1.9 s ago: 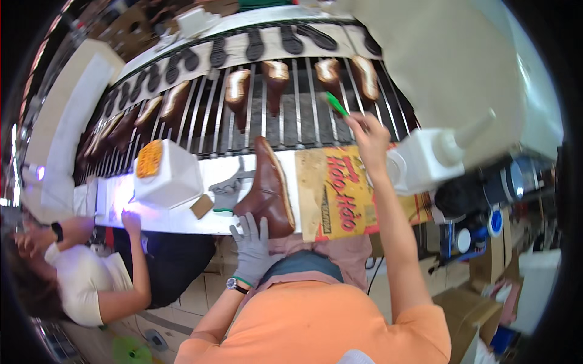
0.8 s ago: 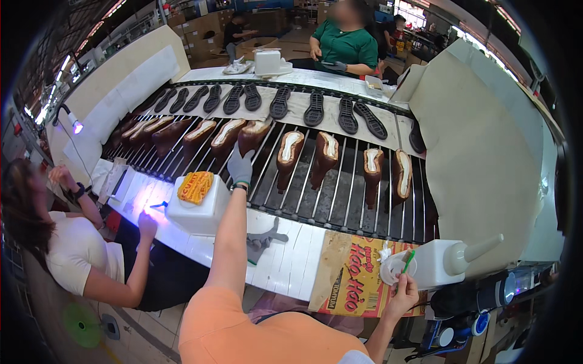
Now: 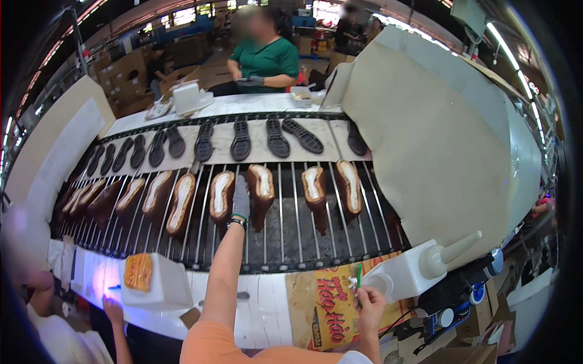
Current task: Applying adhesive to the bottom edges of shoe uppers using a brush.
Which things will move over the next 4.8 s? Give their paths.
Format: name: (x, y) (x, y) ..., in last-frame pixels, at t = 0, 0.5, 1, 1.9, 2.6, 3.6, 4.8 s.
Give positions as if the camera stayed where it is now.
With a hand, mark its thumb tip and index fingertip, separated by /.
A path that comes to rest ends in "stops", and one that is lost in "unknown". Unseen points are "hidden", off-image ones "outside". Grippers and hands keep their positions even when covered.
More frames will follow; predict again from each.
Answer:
green brush: (359, 280) (355, 278) (369, 286) (367, 304) (384, 293) (341, 308) (321, 314)
brown leather boot upper: (261, 193) (266, 198) (263, 215) (269, 318) (265, 318) (295, 332) (298, 335)
left hand: (238, 178)/(245, 179) (258, 180)/(256, 184) (237, 192)/(245, 189) (289, 324)/(272, 304) (282, 325)/(264, 309) (287, 334)/(307, 325) (287, 333)/(308, 328)
right hand: (361, 289)/(358, 288) (357, 285)/(354, 283) (369, 300)/(371, 292) (369, 319)/(368, 311) (391, 302)/(393, 298) (353, 316)/(349, 311) (336, 317)/(336, 315)

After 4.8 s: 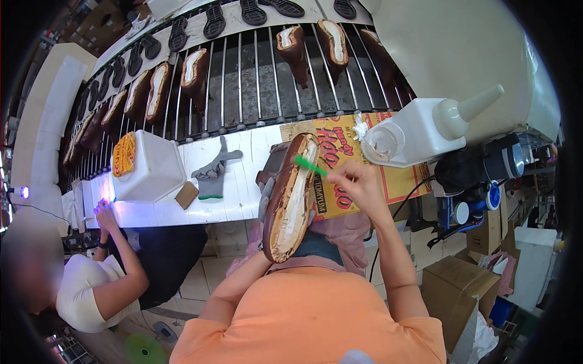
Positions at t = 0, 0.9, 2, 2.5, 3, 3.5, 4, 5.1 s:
green brush: (316, 169) (316, 211) (298, 208) (307, 159) (325, 170) (390, 151) (395, 164) (358, 164)
brown leather boot upper: (290, 197) (293, 196) (287, 197) (295, 157) (283, 149) (279, 162) (289, 192) (320, 179)
left hand: (279, 198)/(302, 191) (300, 213)/(286, 181) (301, 223)/(295, 167) (279, 186)/(305, 153) (262, 174)/(286, 135) (249, 143)/(276, 137) (259, 170)/(290, 167) (301, 151)/(311, 141)
right hand: (333, 174)/(334, 173) (325, 214)/(324, 208) (320, 210)/(317, 198) (335, 151)/(334, 140) (338, 165)/(339, 158) (399, 166)/(400, 161) (398, 169)/(395, 169) (369, 172)/(372, 166)

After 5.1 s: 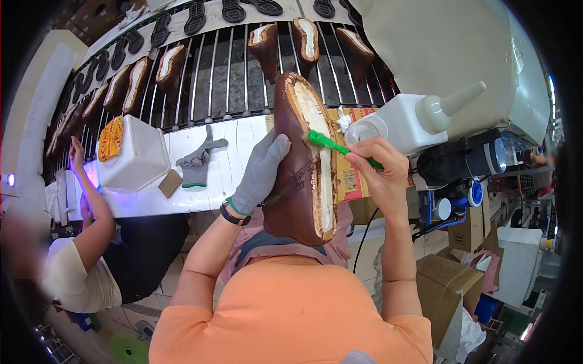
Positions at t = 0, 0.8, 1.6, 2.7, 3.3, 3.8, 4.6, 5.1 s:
green brush: (340, 149) (336, 115) (337, 188) (347, 205) (341, 204) (342, 192) (328, 174) (353, 154)
brown leather boot upper: (302, 164) (303, 173) (292, 175) (289, 176) (303, 211) (294, 224) (292, 209) (287, 165)
left hand: (284, 135)/(294, 128) (300, 166)/(294, 136) (271, 149)/(283, 142) (273, 138)/(287, 137) (309, 160)/(330, 168) (342, 245)/(360, 218) (319, 188)/(337, 181) (267, 126)/(288, 127)
right hand: (350, 157)/(353, 151) (352, 122)/(357, 121) (349, 193)/(351, 182) (356, 206)/(358, 198) (350, 205)/(347, 194) (349, 193)/(342, 180) (340, 176)/(336, 165) (362, 158)/(364, 153)

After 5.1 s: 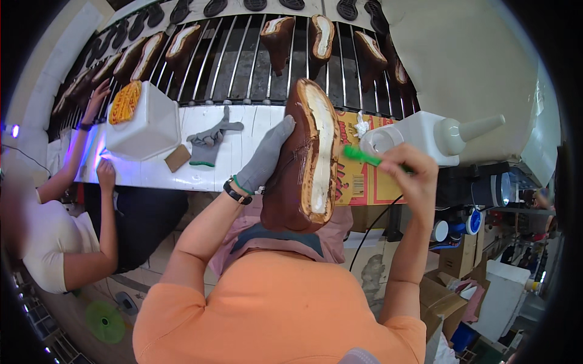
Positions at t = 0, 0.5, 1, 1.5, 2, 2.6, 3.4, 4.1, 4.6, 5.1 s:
green brush: (372, 160) (341, 146) (365, 88) (372, 178) (361, 175) (360, 171) (358, 177) (347, 183) (344, 181) (349, 176)
brown leather boot upper: (303, 159) (303, 154) (295, 159) (271, 159) (262, 143) (206, 34) (212, 50) stops
brown leather boot upper: (321, 42) (321, 42) (321, 42) (321, 42) (321, 42) (321, 42) (321, 42) (300, 42) (316, 35) (337, 60)
left hand: (291, 117)/(310, 122) (289, 122)/(296, 111) (305, 147)/(289, 128) (255, 189)/(249, 162) (257, 190)/(237, 156) (211, 54)/(201, 54) (234, 40)/(253, 48) (290, 18)/(287, 23) outside/(322, 12) (359, 85)/(364, 67)
right hand: (380, 166)/(383, 161) (355, 159)/(358, 151) (376, 104)/(379, 102) (369, 183)/(363, 179) (359, 183)/(353, 180) (360, 175)/(352, 174) (358, 179)/(351, 179) (352, 186)/(341, 185) (349, 184)/(339, 185) (356, 179)/(345, 180)

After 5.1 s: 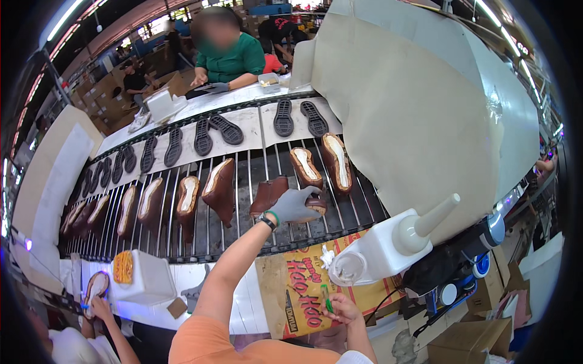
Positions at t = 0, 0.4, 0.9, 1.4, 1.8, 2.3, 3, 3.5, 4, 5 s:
green brush: (327, 300) (331, 292) (334, 290) (361, 274) (353, 270) (351, 279) (294, 321) (305, 271) (294, 328) (283, 350)
brown leather boot upper: (287, 199) (224, 254) (208, 305) (215, 304) (235, 316) (259, 326) (267, 326) (268, 325) (267, 327) (253, 335)
left hand: (315, 215)/(316, 192) (190, 214)/(193, 200) (187, 305)/(177, 284) (244, 300)/(217, 288) (261, 321)/(241, 307) (279, 331)/(258, 319) (286, 331)/(262, 323) (287, 330)/(262, 324) (285, 327)/(259, 322) (274, 330)/(253, 319)
right hand: (334, 302)/(324, 305) (334, 294)/(327, 296) (335, 302)/(330, 293) (372, 284)/(376, 282) (366, 280)/(369, 281) (354, 283)/(350, 279) (304, 328)/(304, 323) (316, 282)/(318, 280) (304, 329)/(304, 327) (292, 353)/(289, 347)

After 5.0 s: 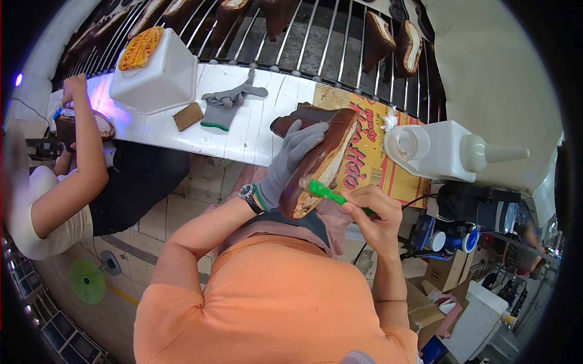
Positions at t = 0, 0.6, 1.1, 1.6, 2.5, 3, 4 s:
green brush: (335, 197) (346, 156) (365, 113) (375, 92) (413, 155) (407, 157) (346, 152)
brown leather boot upper: (319, 159) (326, 149) (339, 114) (335, 112) (299, 160) (305, 161) (315, 172)
left hand: (325, 168)/(320, 138) (312, 187)/(346, 123) (304, 133)/(349, 103) (291, 123)/(349, 96) (281, 133)/(308, 142) (290, 129)/(320, 147) (308, 140)/(313, 143)
right hand: (344, 205)/(347, 195) (370, 171)/(376, 157) (395, 125)/(398, 113) (402, 104)/(406, 96) (416, 173)/(419, 174) (413, 169)/(413, 171) (355, 161)/(357, 159)

